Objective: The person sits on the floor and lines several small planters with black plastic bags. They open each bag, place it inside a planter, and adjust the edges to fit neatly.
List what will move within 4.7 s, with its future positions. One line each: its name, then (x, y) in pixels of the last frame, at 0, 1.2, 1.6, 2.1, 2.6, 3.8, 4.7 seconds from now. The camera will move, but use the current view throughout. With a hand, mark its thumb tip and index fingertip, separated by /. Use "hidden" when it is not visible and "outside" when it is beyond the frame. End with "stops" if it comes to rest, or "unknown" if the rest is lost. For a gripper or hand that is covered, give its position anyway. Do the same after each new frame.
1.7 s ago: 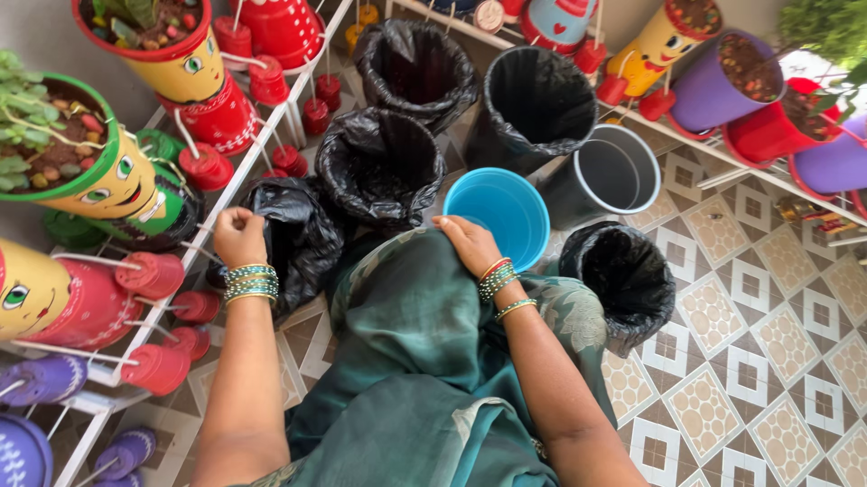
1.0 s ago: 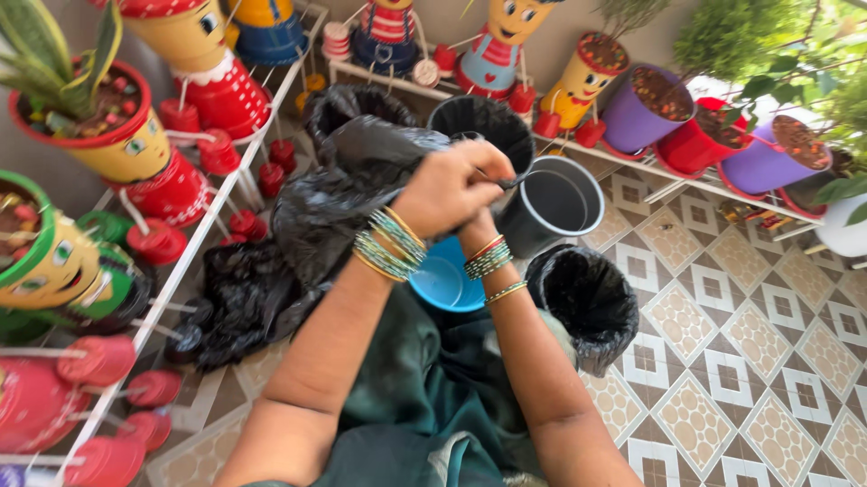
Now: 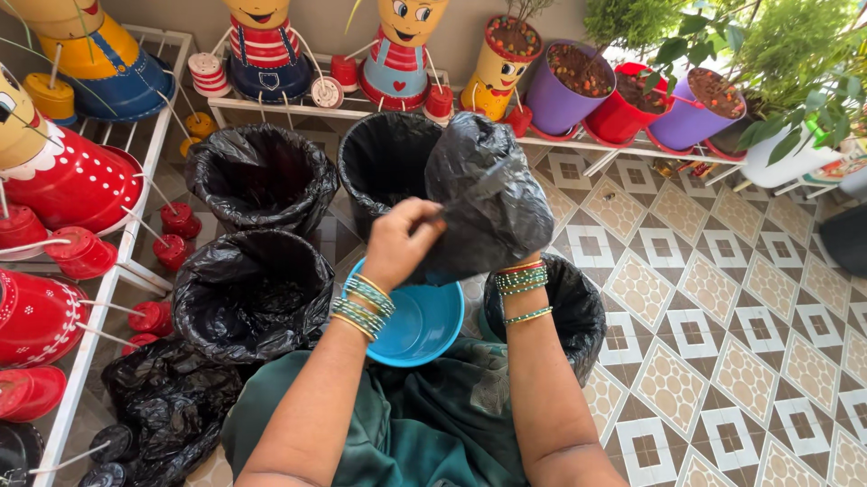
black plastic bag: (485, 200) (420, 283) (462, 262) (471, 276) (404, 247) (400, 276) (446, 282)
left hand: (441, 222)/(435, 211) (496, 429)/(557, 389) (480, 417)/(539, 385) (439, 367)/(484, 329) (304, 194)/(295, 179) (479, 307)/(444, 223) (473, 303)/(436, 235)
right hand: (509, 195)/(500, 182) (450, 253)/(446, 242) (486, 250)/(484, 235) (490, 242)/(487, 224) (449, 250)/(433, 234) (473, 211)/(449, 232) (511, 222)/(508, 220)

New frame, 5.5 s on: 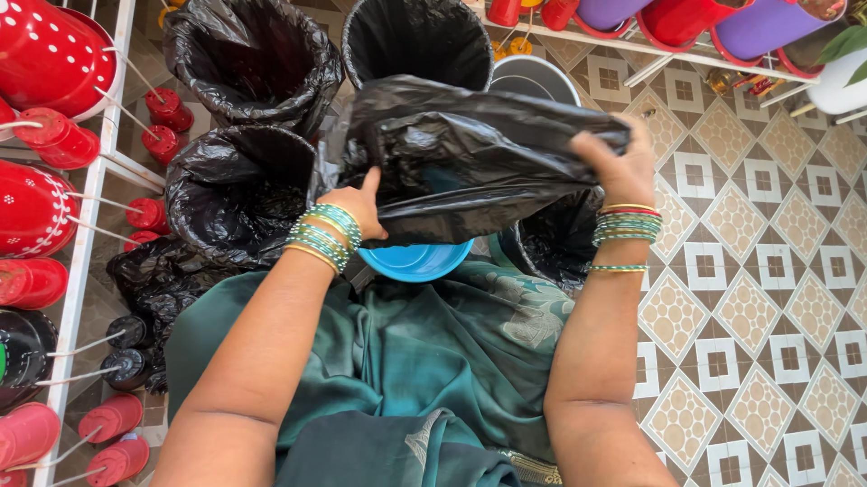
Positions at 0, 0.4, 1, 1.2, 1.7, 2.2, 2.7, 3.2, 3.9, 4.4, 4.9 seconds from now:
black plastic bag: (461, 160) (443, 180) (433, 172) (431, 164) (432, 188) (433, 194) (471, 223) (513, 205) (472, 205) (487, 216) (454, 207)
blue plastic planter: (415, 246) (415, 246) (415, 246) (415, 246) (415, 246) (415, 246) (415, 246) (415, 246) (400, 220) (396, 212) (403, 233)
left hand: (385, 238)/(373, 166) (347, 164)/(316, 123) (333, 195)/(313, 116) (321, 185)/(312, 119) (397, 184)/(399, 158) (398, 128)/(393, 121) (513, 357)/(538, 359) (464, 166)/(458, 156) (359, 160)/(333, 148) (397, 172)/(384, 164) (388, 193)/(383, 181)
right hand: (581, 140)/(604, 117) (613, 174)/(608, 155) (603, 180)/(581, 160) (596, 169)/(580, 149) (536, 151)/(518, 147) (497, 178)/(504, 152) (450, 222)/(446, 210) (505, 229)/(501, 215) (542, 161)/(537, 148) (500, 167)/(496, 152) (480, 159)/(471, 148)

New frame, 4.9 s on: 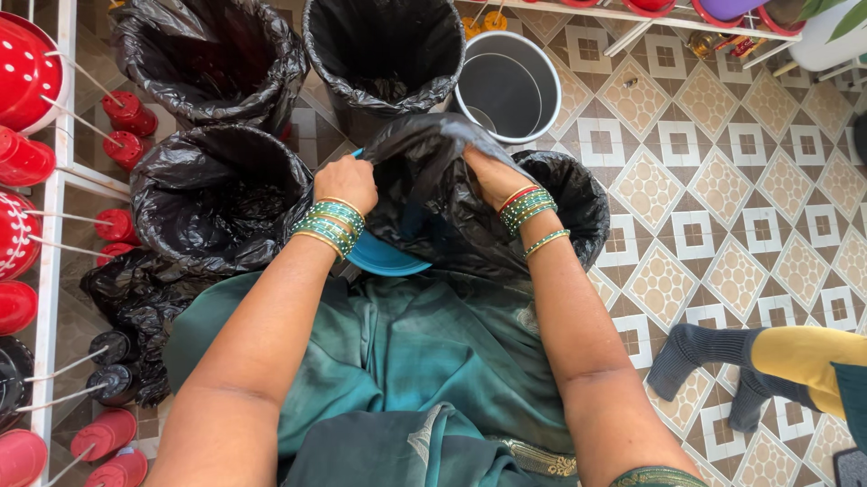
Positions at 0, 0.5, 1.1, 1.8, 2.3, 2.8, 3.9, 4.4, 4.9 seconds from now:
black plastic bag: (440, 196) (442, 196) (426, 199) (405, 207) (408, 202) (409, 202) (395, 232) (396, 230) (405, 226)
blue plastic planter: (390, 227) (381, 231) (391, 197) stops
left hand: (372, 185)/(366, 173) (379, 181)/(373, 170) (484, 249)/(484, 237) (346, 157)/(345, 140) (329, 176)/(341, 137) (329, 183)/(334, 141) (314, 197)/(311, 179) (376, 258)/(389, 247) (347, 296)/(350, 283)
right hand: (464, 144)/(454, 134) (472, 154)/(463, 149) (430, 216)/(413, 200) (445, 223)/(422, 212) (453, 217)/(439, 187) (443, 268)/(436, 264) (466, 310)/(450, 313) (440, 293)/(422, 289) (449, 226)/(438, 190)

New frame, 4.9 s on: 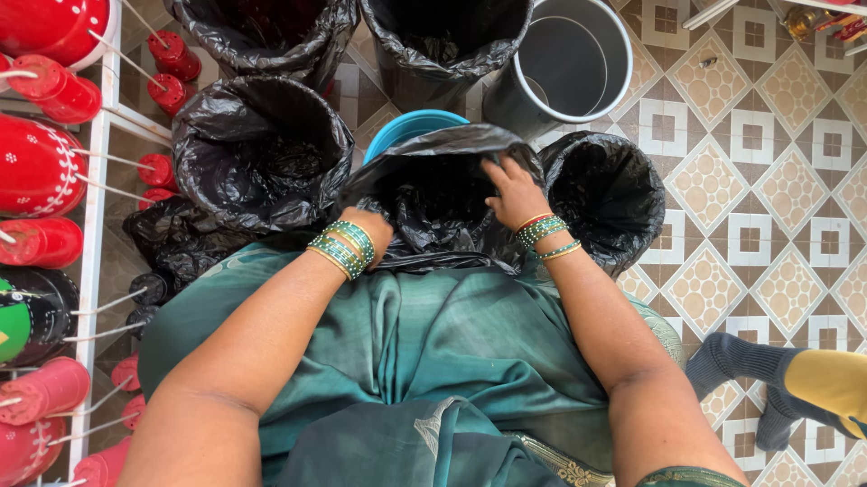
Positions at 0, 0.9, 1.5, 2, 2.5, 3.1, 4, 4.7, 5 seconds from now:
black plastic bag: (440, 196) (426, 204) (424, 218) (422, 222) (422, 223) (419, 228) (419, 217) stops
left hand: (371, 262)/(376, 248) (389, 235)/(388, 232) (382, 245)/(384, 242) (371, 256)/(373, 255) (370, 253)/(368, 259) (358, 257)/(360, 262) (375, 191)/(377, 168) (384, 191)/(382, 193) (354, 191)/(356, 166)
right hand: (487, 203)/(481, 161) (435, 241)/(436, 236) (413, 253)/(404, 247) (414, 247)/(399, 226) (410, 219)/(406, 209) (425, 215)/(421, 190) (416, 219)/(412, 187) (422, 210)/(421, 179) (405, 228)/(402, 201)

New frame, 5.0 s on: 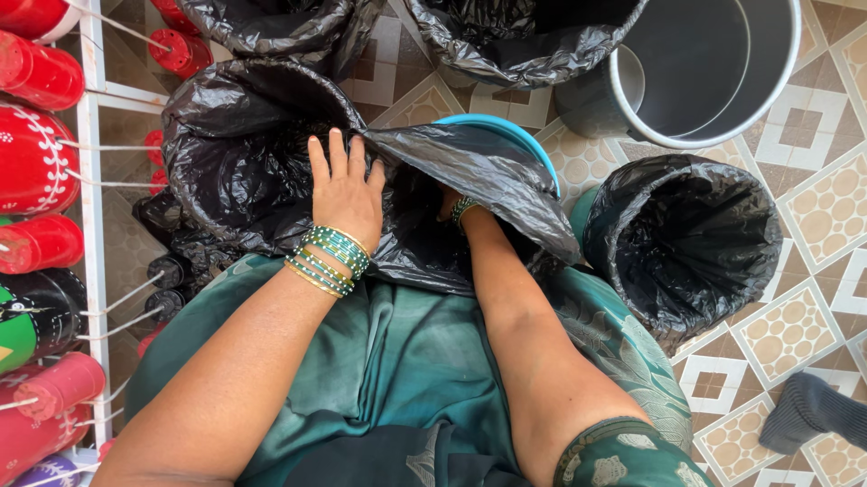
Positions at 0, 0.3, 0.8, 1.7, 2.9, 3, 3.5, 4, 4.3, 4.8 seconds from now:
black plastic bag: (454, 206) (455, 204) (459, 185) (485, 189) (488, 189) (485, 189) (486, 201) (476, 173) (477, 167) (484, 162)
blue plastic planter: (481, 176) (481, 176) (481, 176) (481, 176) (481, 176) (481, 176) (481, 176) (481, 176) (462, 298) (469, 272)
left hand: (377, 193)/(381, 157) (384, 192)/(388, 169) (427, 199)/(430, 192) (497, 123)/(507, 111) (436, 101)/(429, 105) (437, 103)/(429, 107) (429, 114)/(423, 116) (395, 126)/(400, 115) (384, 136)/(387, 129) (393, 139)/(395, 134)
right hand: (438, 203)/(437, 168) (457, 180)/(463, 148) (479, 173)/(485, 147) (541, 131)/(536, 119) (574, 105)/(574, 109) (573, 109)/(580, 102) (557, 153)/(552, 153) (569, 170)/(564, 159) (567, 178)/(563, 166) (570, 181)/(566, 171)

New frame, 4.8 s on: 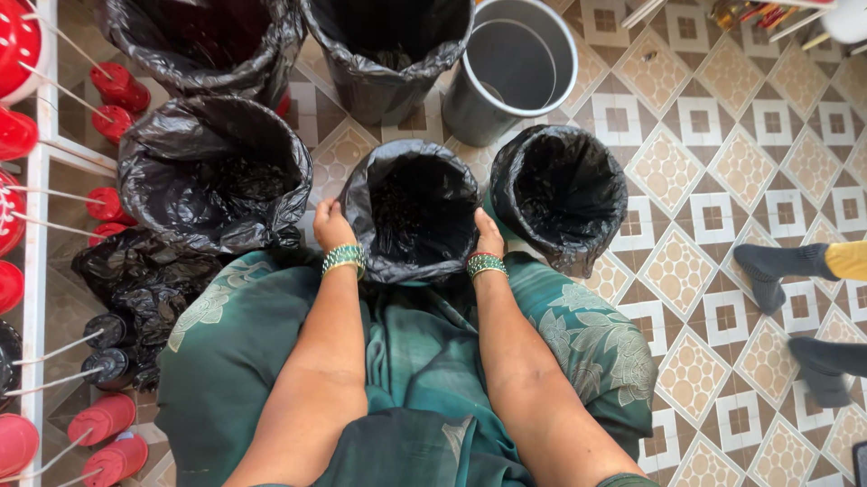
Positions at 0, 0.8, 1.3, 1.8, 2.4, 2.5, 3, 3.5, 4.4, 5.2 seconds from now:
black plastic bag: (412, 210) (410, 187) (401, 185) (398, 191) (397, 192) (396, 193) (395, 187) (393, 185) (408, 198) (405, 200)
blue plastic planter: (412, 216) (409, 206) (405, 206) (402, 207) (405, 209) (405, 212) (405, 211) (402, 207) (416, 210) (401, 194)
left hand: (335, 203)/(336, 201) (356, 243)/(364, 236) (352, 202)/(347, 217) (310, 258)/(308, 249) (365, 269)/(339, 262) (339, 273)/(322, 268) (375, 235)/(369, 248) (378, 237)/(376, 240) (347, 198)/(329, 196) (334, 213)/(334, 205)
right hand: (480, 211)/(476, 208) (472, 213)/(472, 208) (446, 229)/(453, 223) (445, 229)/(452, 224) (450, 230)/(455, 230) (449, 231)/(454, 230) (446, 240)/(436, 241) (427, 249)/(428, 241) (482, 220)/(472, 222) (488, 211)/(472, 211)

